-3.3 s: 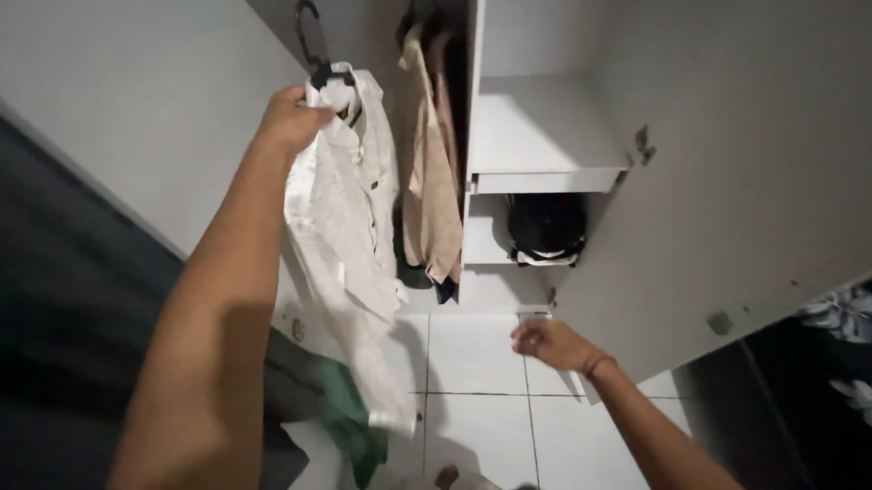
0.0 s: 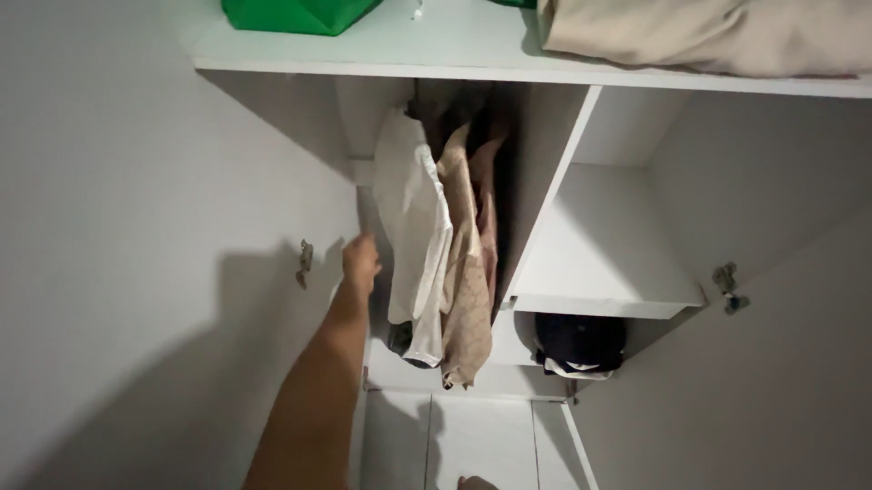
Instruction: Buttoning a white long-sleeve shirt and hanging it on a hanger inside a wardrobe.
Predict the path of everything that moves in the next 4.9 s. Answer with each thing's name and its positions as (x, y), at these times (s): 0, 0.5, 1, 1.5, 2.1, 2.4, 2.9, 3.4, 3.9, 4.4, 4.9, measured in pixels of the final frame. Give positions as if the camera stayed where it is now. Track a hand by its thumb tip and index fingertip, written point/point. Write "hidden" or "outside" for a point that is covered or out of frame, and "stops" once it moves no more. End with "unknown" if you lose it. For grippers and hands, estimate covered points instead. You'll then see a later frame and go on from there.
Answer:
white long-sleeve shirt: (416, 231) (409, 248) (349, 230) (361, 301) (418, 349) (430, 317) (407, 291) (397, 297) (428, 325) (438, 310) (440, 326)
black plastic hanger: (414, 109) (399, 106) (393, 103) (454, 257) (435, 200) (434, 202) (395, 141) (364, 185) (427, 210) (438, 177) (447, 207)
left hand: (371, 230)/(371, 235) (416, 171)/(399, 169) (303, 141)/(310, 126) (290, 226)/(321, 222) (344, 190)/(364, 192) (340, 193)/(362, 192) (320, 204)/(329, 161) (336, 223)/(309, 177) (393, 235)/(387, 211) (404, 221)/(390, 167) (487, 309)/(451, 281)

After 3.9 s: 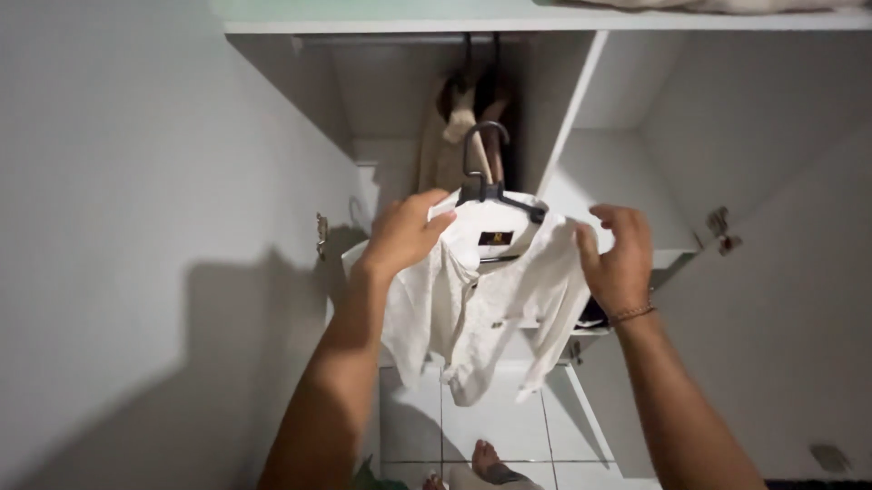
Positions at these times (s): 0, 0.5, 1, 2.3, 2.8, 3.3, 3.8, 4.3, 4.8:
white long-sleeve shirt: (477, 299) (487, 286) (488, 301) (499, 306) (493, 309) (517, 320) (546, 344) (511, 327) (515, 309)
black plastic hanger: (484, 197) (496, 167) (502, 195) (516, 212) (520, 218) (550, 207) (576, 230) (577, 239) (669, 194)
left hand: (453, 215)/(449, 195) (464, 201)/(456, 154) (531, 282)/(501, 256) (503, 265)/(498, 258) (482, 254)/(480, 252) (535, 244)/(503, 221) (457, 194)/(456, 182) (445, 193)/(453, 180) (456, 219)/(467, 210)
right hand: (574, 228)/(589, 219) (507, 275)/(513, 273) (537, 258)/(544, 250) (539, 265)/(558, 259) (608, 255)/(626, 237) (562, 220)/(576, 202) (597, 241)/(602, 227) (601, 256)/(607, 249) (702, 242)/(687, 242)

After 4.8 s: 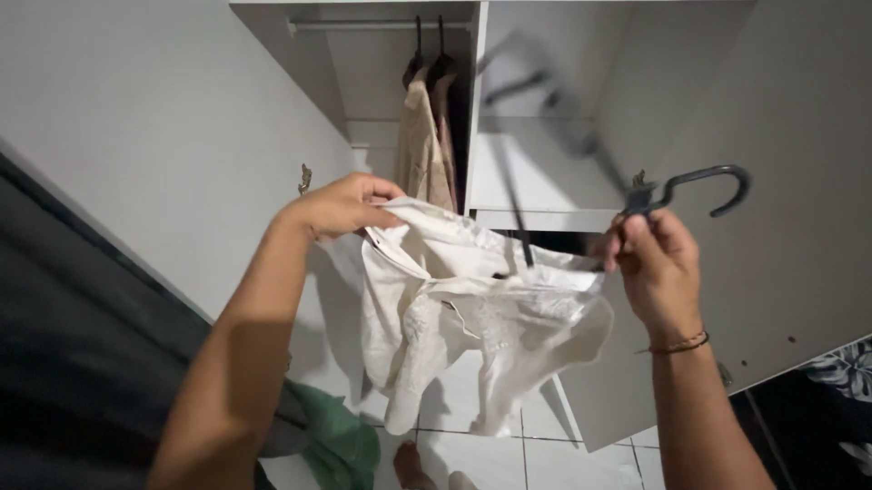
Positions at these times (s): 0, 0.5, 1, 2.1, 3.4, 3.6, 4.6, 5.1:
white long-sleeve shirt: (470, 306) (441, 311) (425, 301) (457, 317) (401, 288) (406, 289) (466, 284) (491, 282)
black plastic hanger: (599, 184) (665, 122) (555, 216) (550, 225) (431, 174) (424, 166) (458, 166) (481, 165)
left hand: (402, 222)/(413, 214) (451, 204)/(448, 187) (421, 193)/(422, 178) (532, 209)/(522, 198) (406, 166)/(395, 142) (400, 156)/(388, 133) (422, 171)/(426, 160) (446, 207)/(447, 199)
right hand: (626, 223)/(614, 225) (710, 170)/(669, 119) (563, 214)/(570, 167) (568, 217)/(559, 220) (554, 231)/(553, 230) (552, 232)/(554, 230) (546, 190)/(550, 182) (577, 168)/(584, 164)

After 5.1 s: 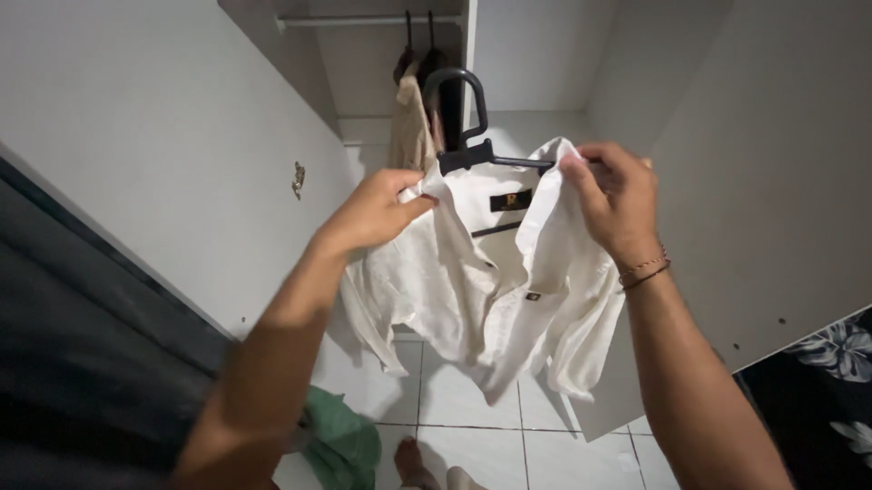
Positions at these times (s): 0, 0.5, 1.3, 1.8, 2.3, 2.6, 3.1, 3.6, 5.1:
white long-sleeve shirt: (484, 279) (481, 278) (460, 264) (445, 272) (475, 271) (483, 279) (466, 250) (447, 232) (432, 289)
black plastic hanger: (470, 161) (489, 153) (447, 134) (452, 146) (482, 141) (491, 144) (471, 113) (457, 89) (427, 179)
left hand: (436, 205)/(437, 196) (427, 185)/(432, 175) (437, 148)/(425, 165) (445, 197)/(431, 138) (450, 197)/(466, 177) (452, 183)/(457, 176) (431, 143)/(441, 129) (419, 126)/(429, 118) (453, 199)/(436, 218)
right hand: (567, 161)/(574, 157) (551, 181)/(557, 163) (493, 204)/(517, 199) (514, 231)/(515, 218) (496, 254)/(547, 212) (473, 264)/(500, 238) (506, 249)/(523, 244) (486, 228)/(483, 211) (479, 228)/(480, 227)

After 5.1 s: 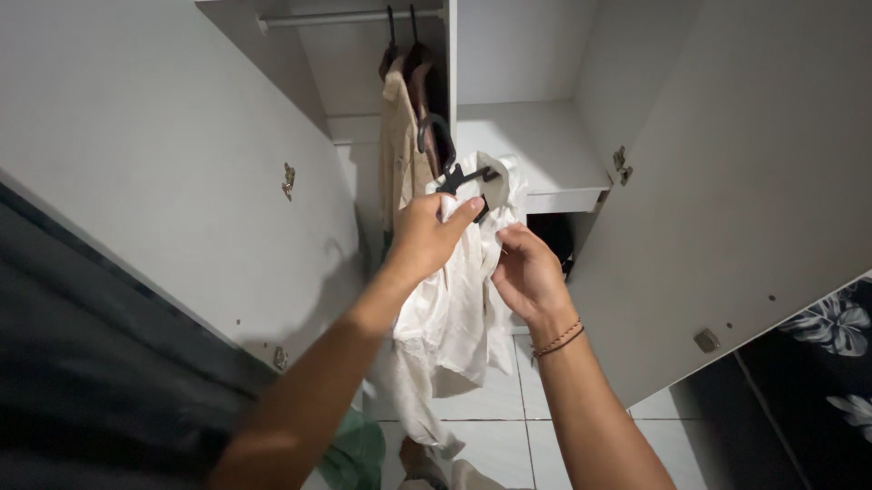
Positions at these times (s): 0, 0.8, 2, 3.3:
black plastic hanger: (454, 181) (466, 198) (454, 193) (461, 190)
left hand: (479, 202)/(460, 221) (480, 234)/(476, 231) (478, 234)/(472, 229) (477, 223)/(476, 231)
right hand: (505, 232)/(506, 231) (501, 234)/(496, 231) (492, 239)/(495, 238) (488, 236)/(491, 233)

